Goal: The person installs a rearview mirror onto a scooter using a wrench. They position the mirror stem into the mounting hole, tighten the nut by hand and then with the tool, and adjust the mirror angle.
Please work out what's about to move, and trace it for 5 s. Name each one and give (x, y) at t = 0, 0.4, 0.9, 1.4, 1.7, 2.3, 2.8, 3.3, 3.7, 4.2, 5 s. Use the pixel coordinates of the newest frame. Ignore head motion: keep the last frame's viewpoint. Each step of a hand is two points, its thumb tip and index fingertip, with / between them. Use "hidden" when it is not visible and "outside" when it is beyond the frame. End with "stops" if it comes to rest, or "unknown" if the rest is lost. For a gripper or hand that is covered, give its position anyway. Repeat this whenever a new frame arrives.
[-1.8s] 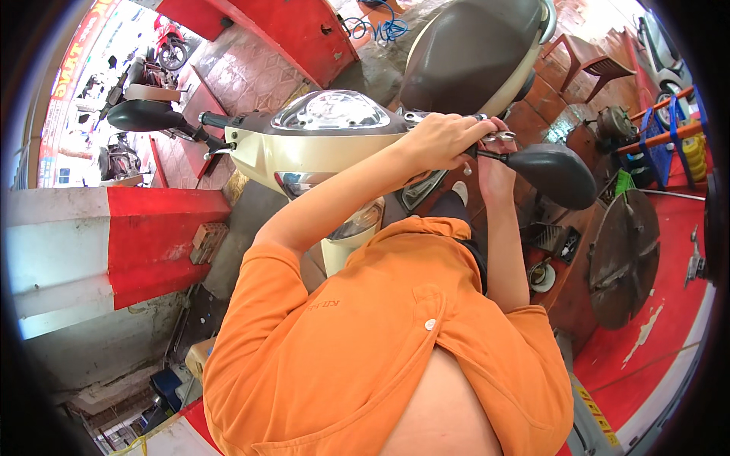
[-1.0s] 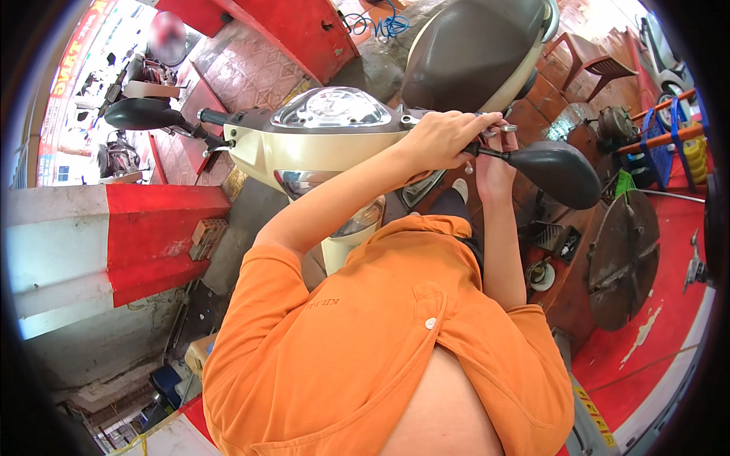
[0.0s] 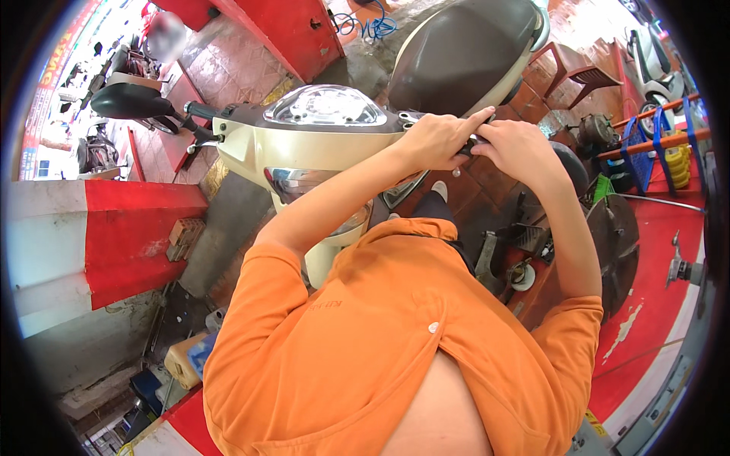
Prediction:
black rearview mirror: (569, 171) (529, 173) (543, 180) (541, 198) (537, 203) (534, 215) (536, 200) stops
small silver wrench: hidden (488, 138) (493, 140) (491, 152) (491, 154) (485, 146) (499, 149) (507, 99) (443, 60) (448, 59) (447, 56)
large silver combination wrench: (453, 129) (451, 135) (455, 138) (457, 143) (456, 144) (453, 145) (455, 148) (455, 152) (444, 157) (447, 159) (451, 149)
left hand: (463, 158)/(487, 106) (463, 159)/(485, 120) (462, 160)/(472, 136) (462, 164)/(470, 143) (461, 164)/(468, 147) (457, 168)/(468, 142) (461, 167)/(495, 137) (464, 161)/(479, 147) (453, 164)/(468, 149) (454, 165)/(465, 151) (455, 158)/(470, 146)
right hand: (480, 148)/(489, 139) (503, 148)/(512, 143) (512, 142)/(519, 148) (507, 160)/(509, 159) (503, 166)/(507, 170) (495, 153)/(502, 165) (512, 153)/(516, 164) (518, 107)/(512, 119) (459, 67)/(456, 79) (458, 71)/(470, 73) (576, 176)/(573, 166)

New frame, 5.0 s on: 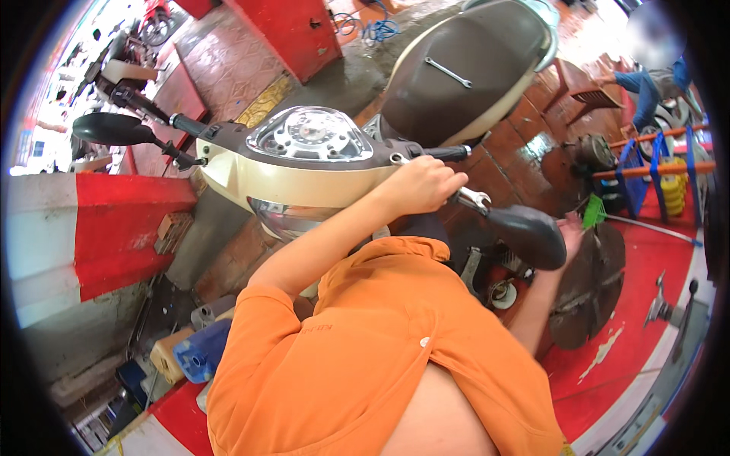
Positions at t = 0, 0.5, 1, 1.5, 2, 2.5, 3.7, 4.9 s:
black rearview mirror: (528, 236) (528, 236) (528, 236) (528, 236) (541, 208) (540, 182) stops
large silver combination wrench: (441, 181) (442, 177) (465, 195) (472, 224) (464, 211) (458, 198) (424, 214) (431, 202)
left hand: (444, 191)/(461, 180) (441, 194)/(461, 178) (430, 189)/(476, 162) (437, 188)/(466, 162) (447, 192)/(457, 173) (438, 189)/(441, 169) (443, 189)/(444, 165) (443, 190)/(449, 166)
right hand: (566, 216)/(565, 205) (470, 191)/(471, 174) (457, 195)/(462, 185) (484, 208)/(486, 192) (473, 174)/(461, 183) (460, 166)/(449, 169) (418, 207)/(420, 203) (422, 194)/(428, 179)

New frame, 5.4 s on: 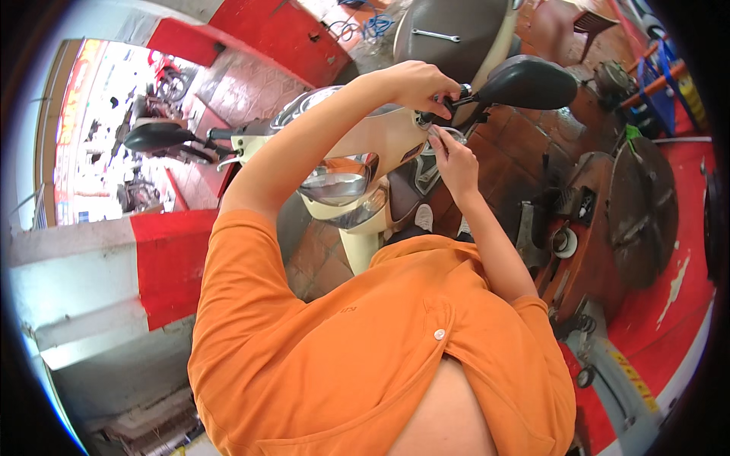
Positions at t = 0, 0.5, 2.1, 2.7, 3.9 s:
black rearview mirror: (527, 83) (538, 107) (512, 56) (459, 27) (437, 21)
large silver combination wrench: (438, 139) (441, 145) (419, 155) (380, 162) (466, 173)
left hand: (447, 119)/(449, 100) (454, 122)/(459, 115) (507, 85)/(484, 92) (470, 49)/(457, 65) (446, 44)/(439, 73)
right hand: (432, 139)/(435, 128) (434, 140)/(439, 132) (414, 161)/(414, 150) (370, 146)/(381, 139) (472, 168)/(454, 178)

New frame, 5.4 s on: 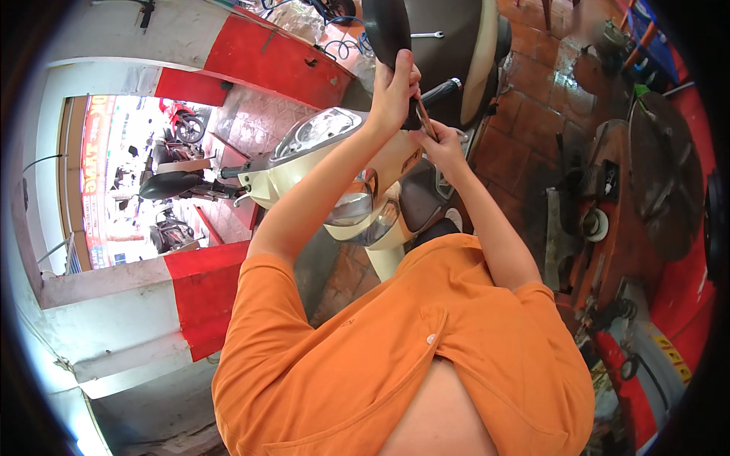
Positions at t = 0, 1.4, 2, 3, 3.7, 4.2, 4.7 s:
black rearview mirror: (387, 27) (378, 22) (372, 26) (341, 42) (339, 128) (389, 170) (527, 122)
large silver combination wrench: (429, 128) (432, 119) (445, 143) (419, 161) (390, 173) hidden hidden
left hand: (402, 45)/(407, 79) (397, 46)/(402, 73) (395, 45)/(397, 62) (370, 65)/(383, 73) (408, 129)/(395, 109) (416, 147)/(432, 117) (482, 128)/(462, 112)
right hand: (411, 134)/(411, 131) (423, 130)/(427, 125) (449, 152)/(448, 144) (417, 175)/(415, 164) (379, 161)/(370, 158) (384, 159)/(376, 152) (380, 163)/(372, 163)

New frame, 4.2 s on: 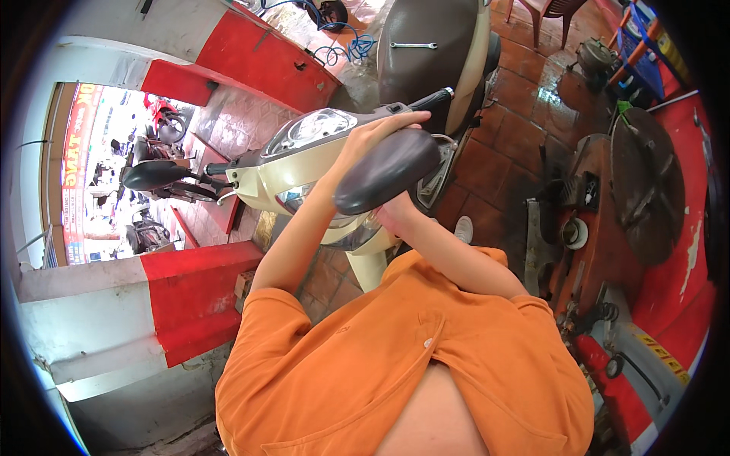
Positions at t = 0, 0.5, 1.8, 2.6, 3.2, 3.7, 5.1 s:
black rearview mirror: (386, 171) (517, 133) (398, 33) (391, 35) (476, 53) (481, 187) (405, 36)
large silver combination wrench: hidden hidden (381, 169) (384, 174) (387, 174) (381, 195) (389, 176)
left hand: (413, 149)/(430, 121) (474, 136)/(456, 120) (414, 97)/(413, 88) (416, 103)/(406, 99) (450, 106)/(448, 103) (426, 144)/(441, 136) (414, 88)/(409, 89)
right hand: (376, 163)/(367, 156) (370, 167)/(362, 167) (374, 171)/(367, 176) (378, 175)/(372, 179) (381, 176)/(374, 181) stops

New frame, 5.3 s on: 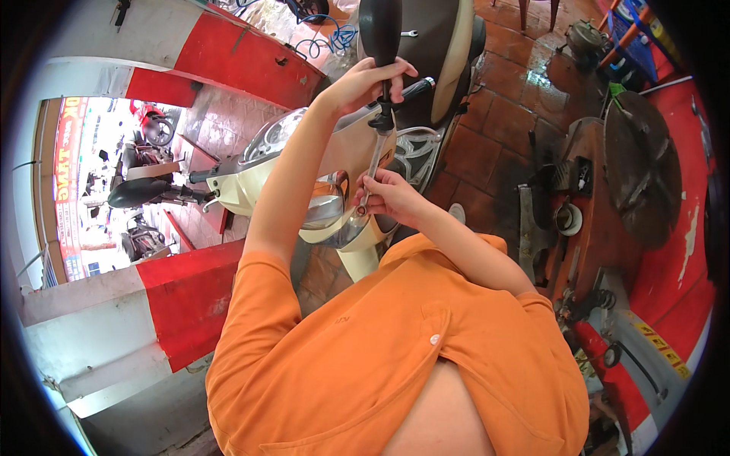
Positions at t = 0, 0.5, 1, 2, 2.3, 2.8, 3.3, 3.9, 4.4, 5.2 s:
black rearview mirror: (380, 27) (311, 61) (327, 39) (344, 42) (345, 35) (345, 35) (404, 24) (438, 37) (429, 35) (402, 33)
large silver combination wrench: (372, 172) (380, 176) (365, 172) (363, 172) (371, 154) (366, 149) (332, 123) (350, 111) (350, 110) (360, 108)
left hand: (401, 61)/(407, 71) (373, 75)/(368, 88) (383, 83)/(380, 85) (385, 116)/(368, 92) (370, 194)/(358, 173) (352, 175)/(352, 164) (329, 145)/(335, 128) (325, 106)/(345, 104) (350, 114)/(336, 105) (357, 117)/(335, 103)
right hand: (364, 177)/(359, 183) (374, 179)/(368, 186) (356, 174)/(349, 181) (356, 169)/(346, 178) (358, 162)/(353, 182) (365, 151)/(363, 178) (382, 85)/(384, 91) (397, 89)/(400, 101) (404, 79)/(397, 84) (411, 63)/(418, 88)

